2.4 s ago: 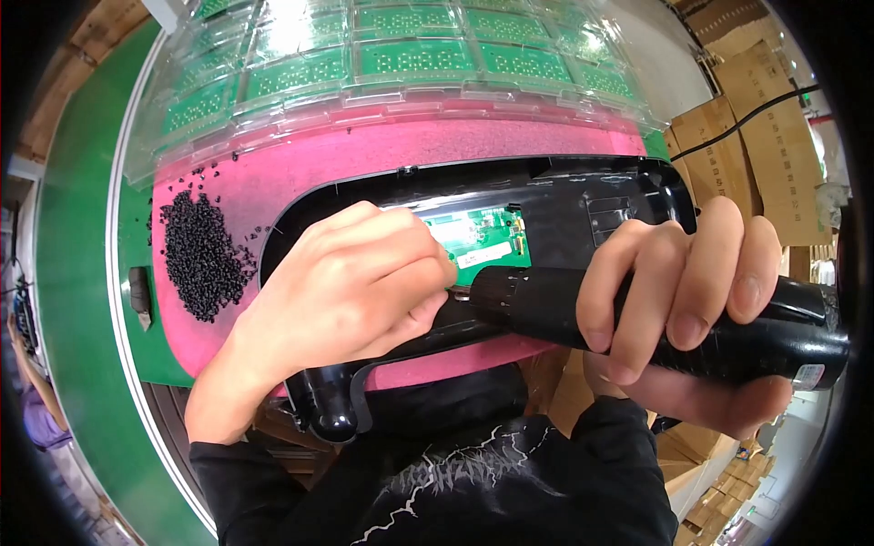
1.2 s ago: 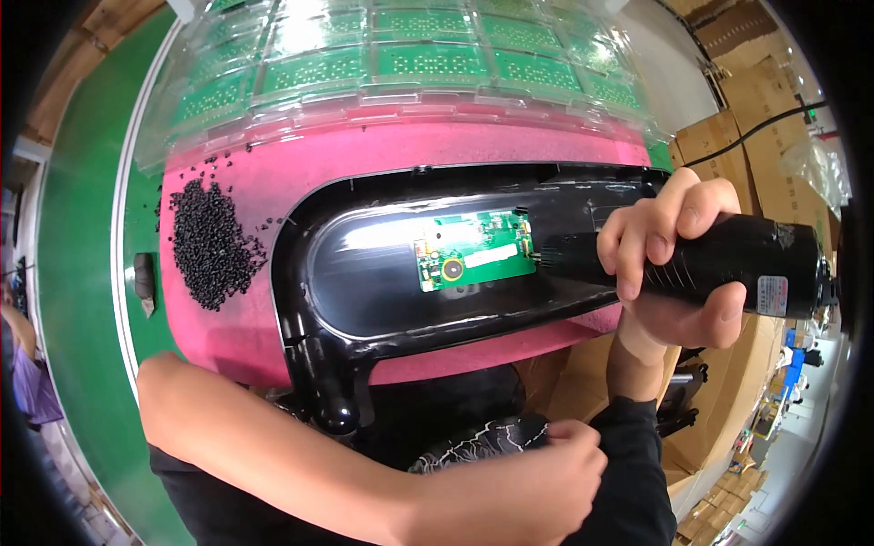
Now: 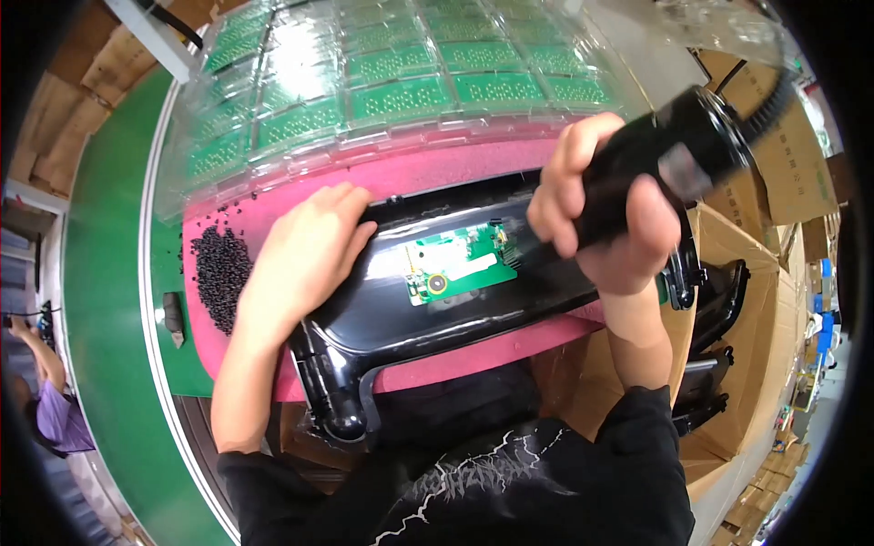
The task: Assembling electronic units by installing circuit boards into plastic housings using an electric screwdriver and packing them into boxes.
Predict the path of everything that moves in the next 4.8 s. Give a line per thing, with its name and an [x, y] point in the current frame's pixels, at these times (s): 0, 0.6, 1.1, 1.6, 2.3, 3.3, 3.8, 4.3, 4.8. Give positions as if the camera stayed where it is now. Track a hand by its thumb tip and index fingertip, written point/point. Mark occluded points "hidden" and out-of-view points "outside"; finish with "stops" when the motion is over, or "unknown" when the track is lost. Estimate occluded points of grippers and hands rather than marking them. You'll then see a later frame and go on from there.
black electric screwdriver: [628, 177] [599, 156] [581, 144] stops
black plastic housing with circuit board: [485, 266] [499, 241] [78, 286] [104, 347] [114, 391] stops
black plastic housing: hidden hidden [708, 307] [754, 285] [474, 268] [468, 281] stops
green circuit board: hidden hidden hidden hidden hidden [220, 83] [472, 342] [455, 287] [438, 266]
left hand: [367, 228]/[362, 202] [247, 351]/[245, 330] [96, 387]/[97, 373] [108, 347]/[107, 328] [372, 237]/[371, 204] [273, 181]/[213, 138] [415, 372]/[473, 320] [392, 334]/[417, 255] [388, 316]/[390, 244]
right hand: [644, 173]/[576, 146] [793, 219]/[799, 199] [688, 299]/[702, 309] [736, 289]/[739, 294] [438, 250]/[458, 221] [289, 138]/[271, 67] [534, 326]/[533, 296] [521, 325]/[522, 252] [501, 289]/[492, 226]

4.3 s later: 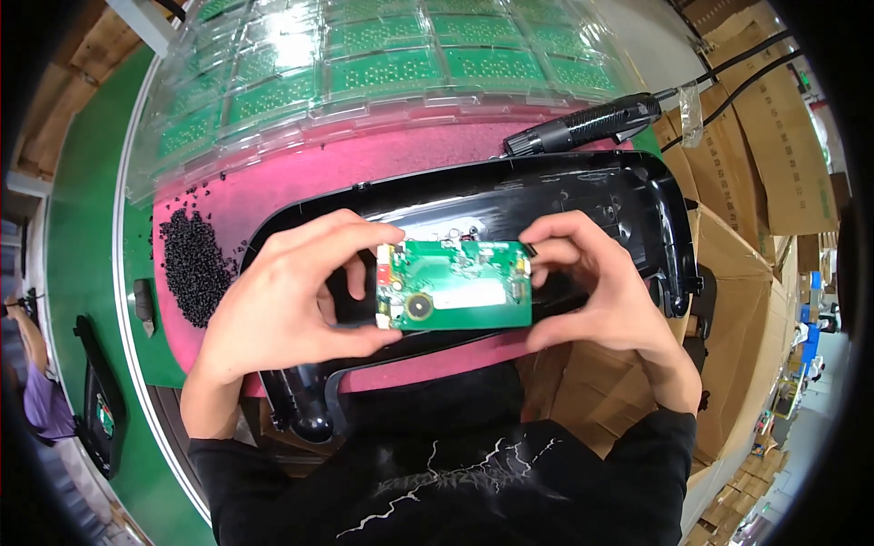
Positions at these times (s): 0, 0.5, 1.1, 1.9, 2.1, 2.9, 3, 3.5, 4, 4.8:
black electric screwdriver: [584, 127] [584, 127] [584, 127] [601, 130] [595, 90] [536, 281] [501, 287] [448, 281] [618, 129] [574, 92]
green circuit board: [455, 285] [432, 257] [429, 256] [422, 253] [422, 253] [422, 253] [422, 253] [422, 253] [415, 263] [415, 253]
left hand: [381, 338]/[410, 247] [374, 313]/[376, 232] [378, 310]/[379, 230] [248, 228]/[250, 222] [241, 224]/[244, 218] [361, 279]/[342, 252] [359, 281]/[345, 254] [352, 280]/[342, 252] [333, 260]/[347, 237] [323, 274]/[366, 260]
right hand: [527, 326]/[530, 245] [502, 283]/[494, 213] [506, 280]/[496, 212] [642, 103]/[650, 81] [627, 61]/[643, 46] unknown

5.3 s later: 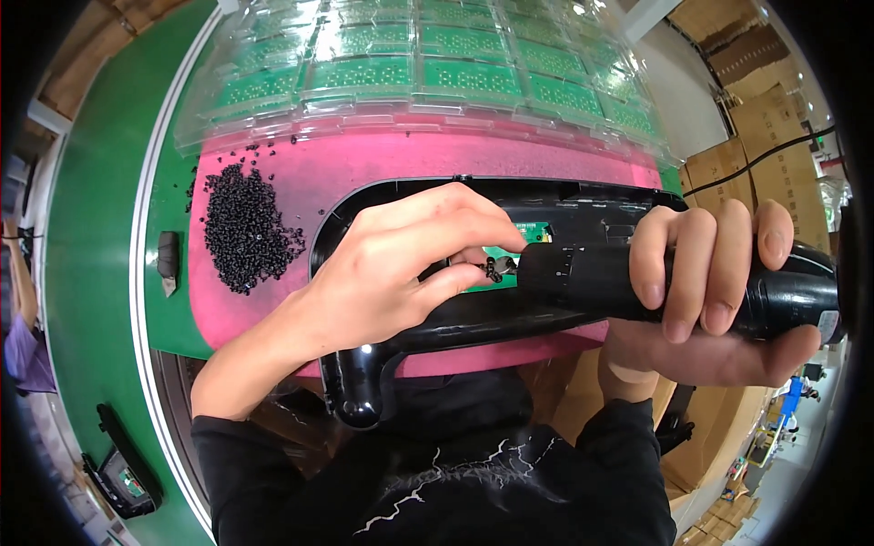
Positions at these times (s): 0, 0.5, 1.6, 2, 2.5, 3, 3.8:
black electric screwdriver: [669, 284] [665, 245] [651, 210] [658, 260] [648, 278] [641, 233] [636, 217]
pinch of small black screws: [493, 269] hidden hidden [472, 258] [473, 283] hidden hidden
left hand: [480, 270]/[510, 243] [460, 226]/[462, 216] [444, 250]/[435, 232] [455, 266]/[458, 241] [465, 290]/[464, 264] [451, 284]/[456, 252] [439, 262]/[433, 235]
right hand: [813, 347]/[779, 241] [797, 293]/[705, 173] [722, 246]/[609, 152] [769, 350]/[704, 213] [758, 367]/[699, 239] [719, 295]/[612, 207] [687, 313]/[573, 214]

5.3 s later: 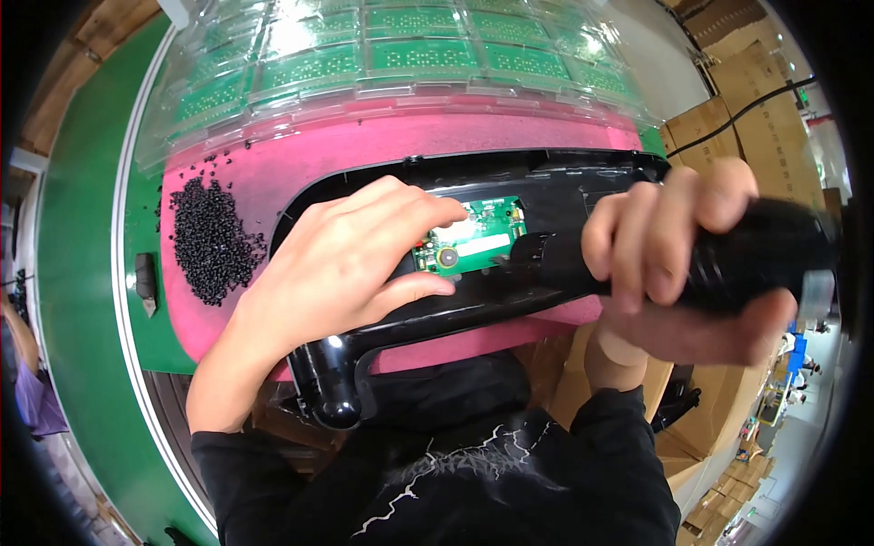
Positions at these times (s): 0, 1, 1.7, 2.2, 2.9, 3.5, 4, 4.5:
black electric screwdriver: [690, 257] [663, 210] [607, 161] [573, 136] stops
black plastic housing: [485, 266] [490, 254] [492, 147] [57, 272] [62, 342] stops
black plastic housing: hidden hidden hidden [667, 327] [758, 266] [464, 228] [456, 232] [467, 242]
green circuit board: [468, 238] [472, 240] [289, 255] [150, 308] [63, 351] stops
left hand: [439, 288]/[450, 229] [359, 206]/[372, 164] [189, 282]/[165, 241] [51, 352]/[55, 339] [88, 221]/[70, 192] [363, 157]/[362, 133] [357, 186]/[356, 145] [333, 122]/[271, 64]
right hand: [790, 322]/[712, 198] [724, 233]/[639, 167] [790, 233]/[802, 229] [663, 284]/[653, 286] [746, 291]/[751, 284] [501, 168]/[500, 136] outside outside

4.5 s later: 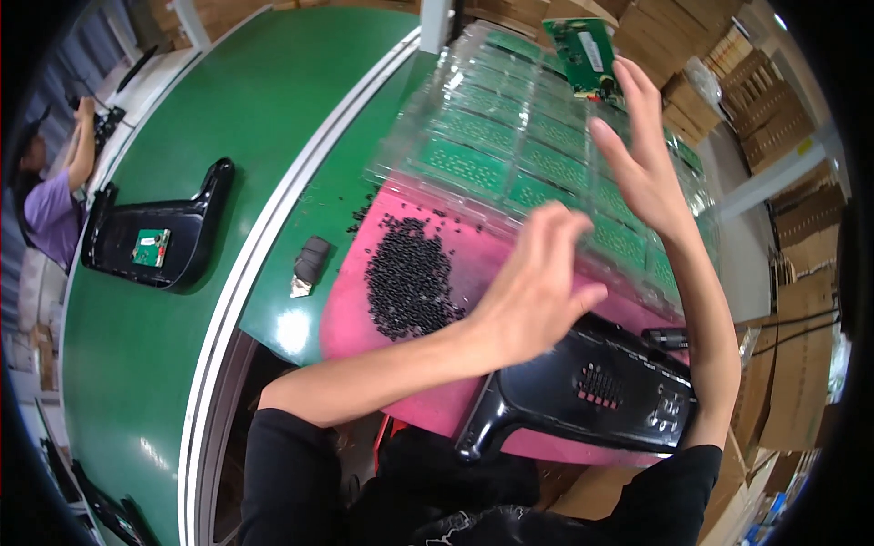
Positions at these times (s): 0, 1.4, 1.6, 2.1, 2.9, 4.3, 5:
black electric screwdriver: [669, 339] [669, 339] [669, 339] [669, 339] [669, 339] [718, 348] [682, 412]
green circuit board: [583, 57] [593, 440] [593, 424] [591, 391] [593, 387] [594, 376] [594, 376]
left hand: [584, 289]/[579, 225] [543, 457]/[591, 395] [533, 423]/[580, 376] [534, 394]/[575, 352] [549, 394]/[580, 351] [531, 289]/[537, 279] [561, 362]/[575, 353]
right hand: [595, 127]/[617, 65] [626, 456]/[632, 445] [618, 449]/[634, 421] [604, 429]/[632, 383] [607, 429]/[631, 383] [786, 350]/[760, 299] [758, 471]/[763, 398]

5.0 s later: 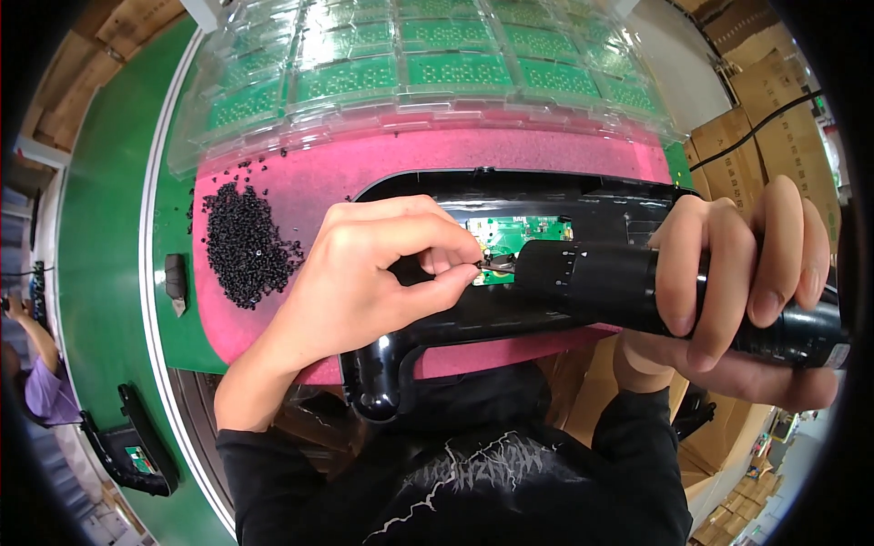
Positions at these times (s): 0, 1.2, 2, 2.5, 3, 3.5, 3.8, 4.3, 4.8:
black electric screwdriver: [669, 293] [704, 179] [677, 279] [648, 253] [639, 205] [621, 181] [629, 270] [642, 315] [636, 299]
pinch of small black screws: [481, 265] hidden [500, 284] [488, 253] hidden hidden hidden hidden hidden
left hand: [460, 269]/[471, 252] [461, 288]/[461, 271] [484, 292]/[486, 268] [472, 260]/[473, 242] [453, 223]/[437, 220] [449, 242]/[444, 228] [458, 260]/[447, 242] [466, 279]/[468, 257] [474, 248]/[438, 246]
right hand: [797, 401]/[798, 283] [782, 221]/[661, 140] unknown

